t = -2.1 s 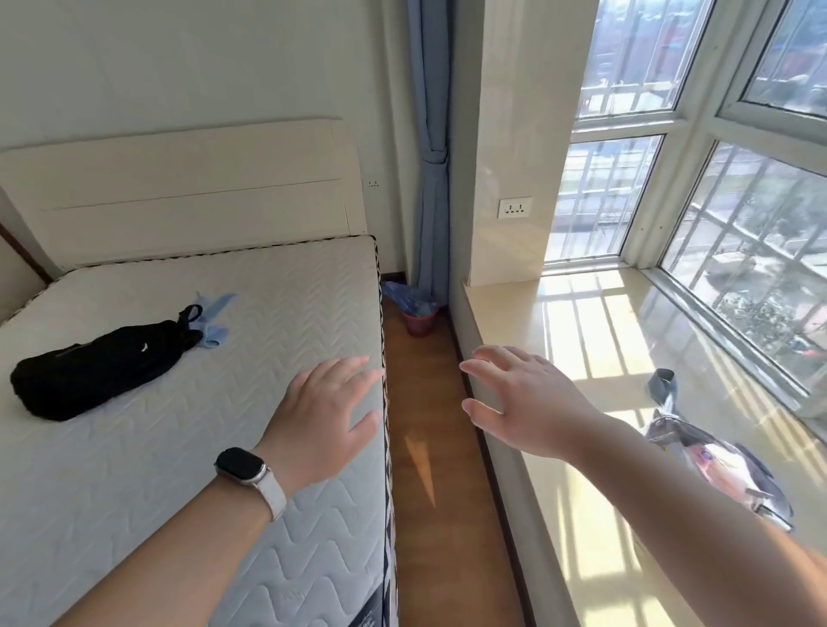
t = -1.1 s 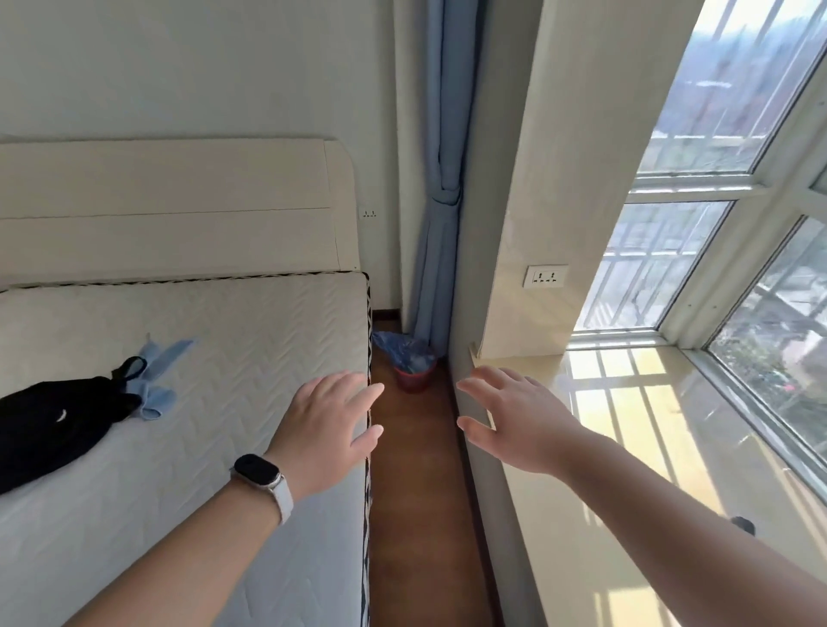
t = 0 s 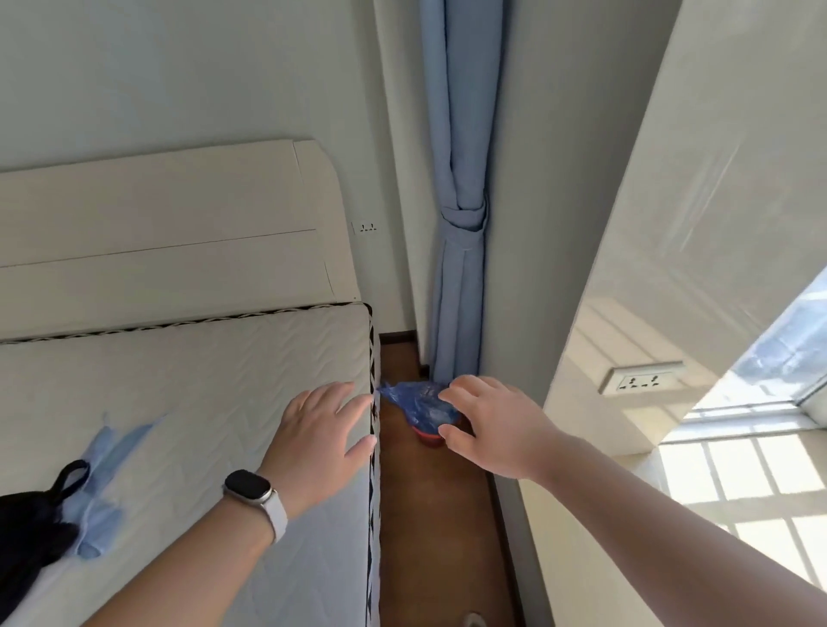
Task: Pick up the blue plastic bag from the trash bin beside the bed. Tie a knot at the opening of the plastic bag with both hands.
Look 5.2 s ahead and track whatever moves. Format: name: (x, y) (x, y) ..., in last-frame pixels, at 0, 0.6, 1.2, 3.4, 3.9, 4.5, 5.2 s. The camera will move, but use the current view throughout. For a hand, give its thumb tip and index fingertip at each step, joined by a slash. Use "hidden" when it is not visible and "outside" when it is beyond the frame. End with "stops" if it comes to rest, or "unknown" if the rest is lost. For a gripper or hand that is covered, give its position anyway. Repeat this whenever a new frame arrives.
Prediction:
blue plastic bag: (424, 405) (424, 405) (424, 405) (429, 397) (429, 383) (418, 332) (417, 293)
left hand: (369, 436)/(366, 401) (366, 347)/(367, 330) (363, 306)/(366, 293) (392, 386)/(387, 389) (412, 373)/(409, 371) (405, 294)/(409, 291) (398, 229)/(401, 230)
right hand: (439, 424)/(437, 395) (412, 343)/(415, 331) (404, 297)/(411, 295) (436, 394)/(440, 393) (434, 372)/(441, 376) (427, 311)/(428, 311) (405, 231)/(407, 233)

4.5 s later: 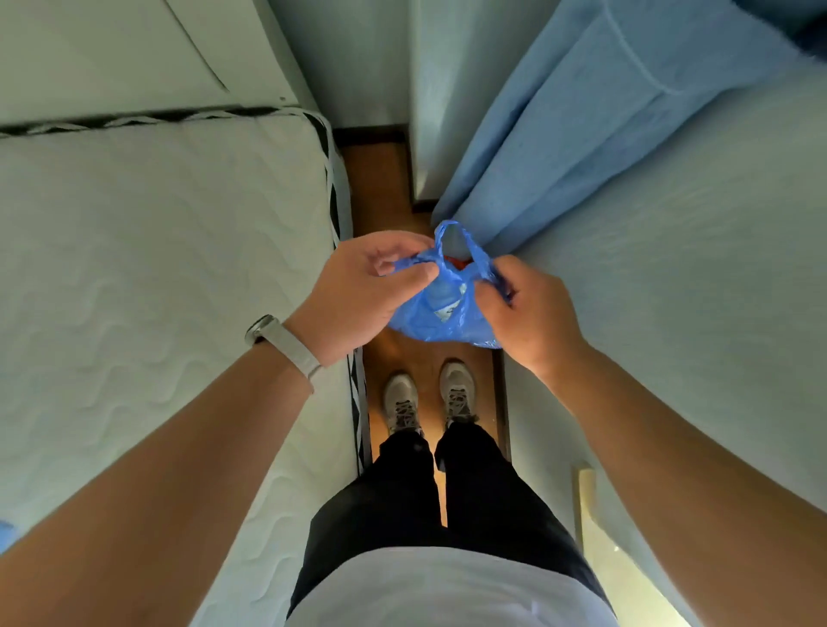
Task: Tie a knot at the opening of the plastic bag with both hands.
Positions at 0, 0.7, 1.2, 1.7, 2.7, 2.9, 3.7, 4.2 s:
blue plastic bag: (447, 300) (532, 488) (656, 513) hidden (538, 519) (596, 576) (758, 485) (596, 422)
left hand: (432, 265)/(444, 253) (522, 254)/(535, 238) unknown
right hand: (481, 282)/(489, 300) (572, 258)/(601, 319) unknown

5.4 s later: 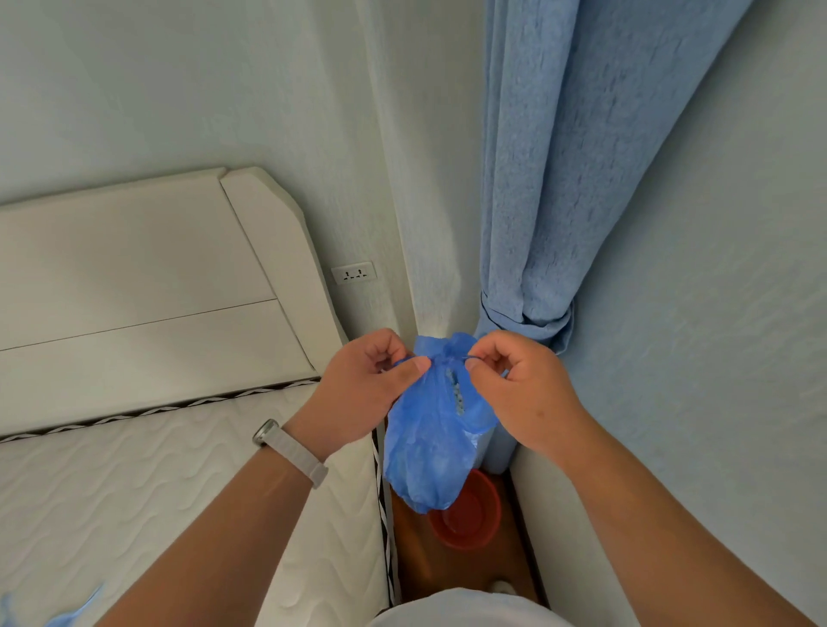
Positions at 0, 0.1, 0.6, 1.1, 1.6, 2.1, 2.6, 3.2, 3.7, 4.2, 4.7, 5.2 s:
blue plastic bag: (434, 427) (435, 427) (451, 422) (440, 414) (448, 438) (479, 460) (428, 442) (421, 475) (399, 464) (428, 559) outside outside
left hand: (430, 359)/(406, 370) (416, 359)/(397, 370) (356, 374)/(346, 384) (363, 352)/(352, 358) (453, 337)/(458, 326) (466, 343)/(459, 349) (415, 330)/(420, 336) (412, 344)/(428, 341) (454, 353)/(455, 354) (483, 382)/(486, 396) outside unknown
right hand: (471, 362)/(468, 370) (480, 358)/(478, 366) (533, 343)/(532, 349) (532, 341)/(527, 339) (481, 337)/(479, 338) (453, 346)/(458, 330) (462, 340)/(462, 341) (441, 363)/(434, 367) (438, 401)/(448, 383) (477, 463)/(477, 445) outside outside

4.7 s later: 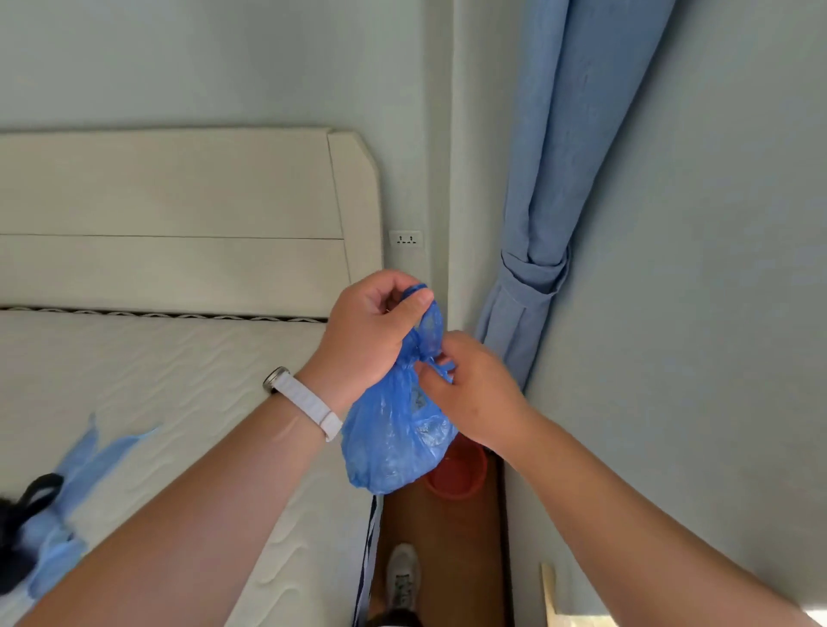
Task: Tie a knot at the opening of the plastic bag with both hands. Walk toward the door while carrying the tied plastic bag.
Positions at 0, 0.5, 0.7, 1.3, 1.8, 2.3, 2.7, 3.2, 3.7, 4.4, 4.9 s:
blue plastic bag: (394, 427) outside outside hidden hidden hidden hidden hidden hidden hidden hidden
left hand: (427, 292)/(432, 300) (248, 451)/(252, 466) (60, 609)/(68, 619) unknown
right hand: (422, 362)/(421, 363) (278, 514)/(284, 497) outside unknown

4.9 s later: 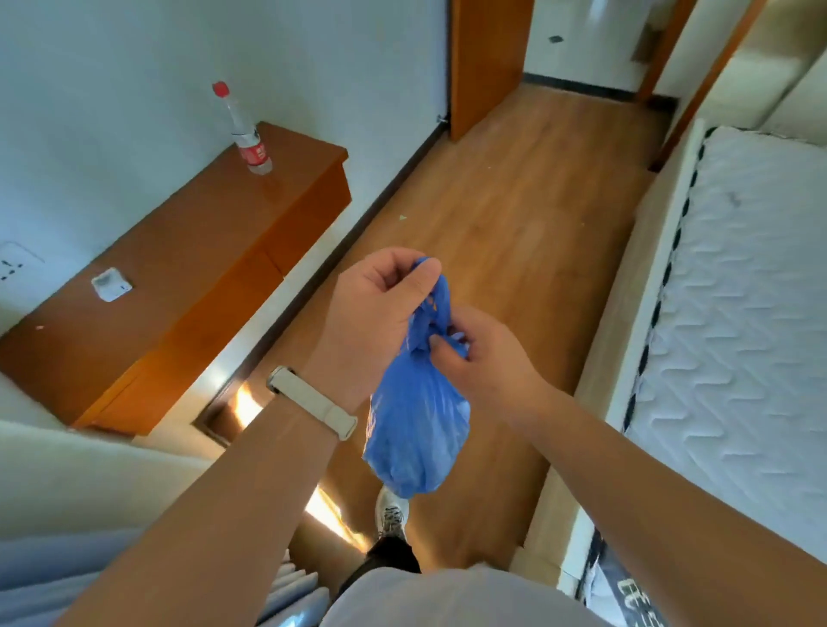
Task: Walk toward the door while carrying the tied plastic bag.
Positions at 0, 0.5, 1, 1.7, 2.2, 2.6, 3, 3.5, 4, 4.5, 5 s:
blue plastic bag: (416, 416) (368, 281) (455, 224) (590, 104) (589, 57) outside outside outside outside outside outside
left hand: (432, 263)/(439, 271) (417, 170)/(422, 181) (515, 110)/(516, 120) (663, 10)/(660, 18) outside outside outside outside outside outside outside
right hand: (436, 337)/(432, 340) (423, 250)/(424, 254) (498, 189)/(499, 198) (620, 76)/(622, 90) (620, 41)/(620, 44) outside outside outside outside outside outside

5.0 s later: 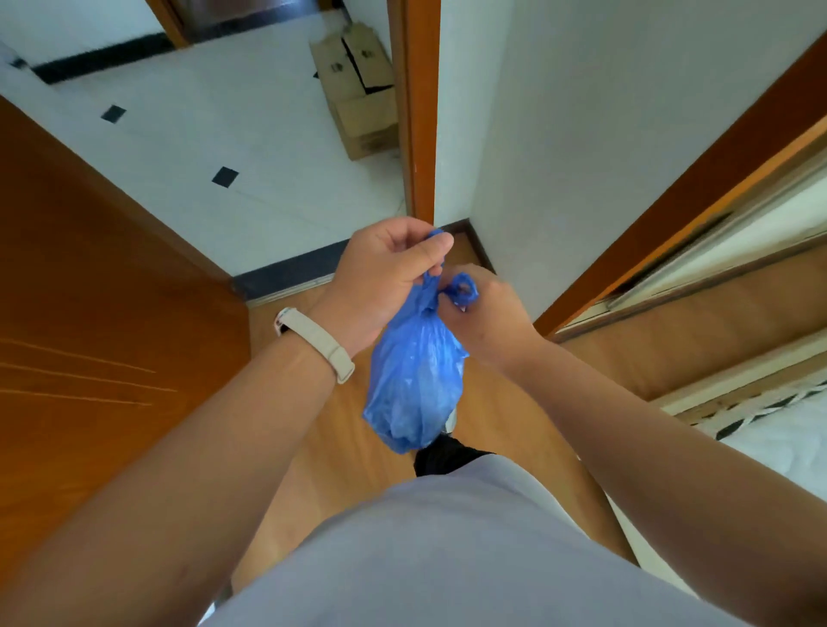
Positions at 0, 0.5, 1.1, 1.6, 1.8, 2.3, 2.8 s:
blue plastic bag: (415, 375) (429, 195) (423, 115) (396, 53) (412, 58) (461, 149) (460, 218)
left hand: (445, 241)/(449, 248) (452, 86)/(455, 89) (459, 8)/(458, 16) outside (458, 8)/(453, 7) (476, 117)/(475, 117) (465, 200)/(465, 199)
right hand: (447, 296)/(447, 304) (461, 164)/(449, 170) (464, 99)/(455, 95) (451, 77)/(452, 75) (454, 89)/(455, 87) (476, 165)/(472, 161) (469, 233)/(469, 229)

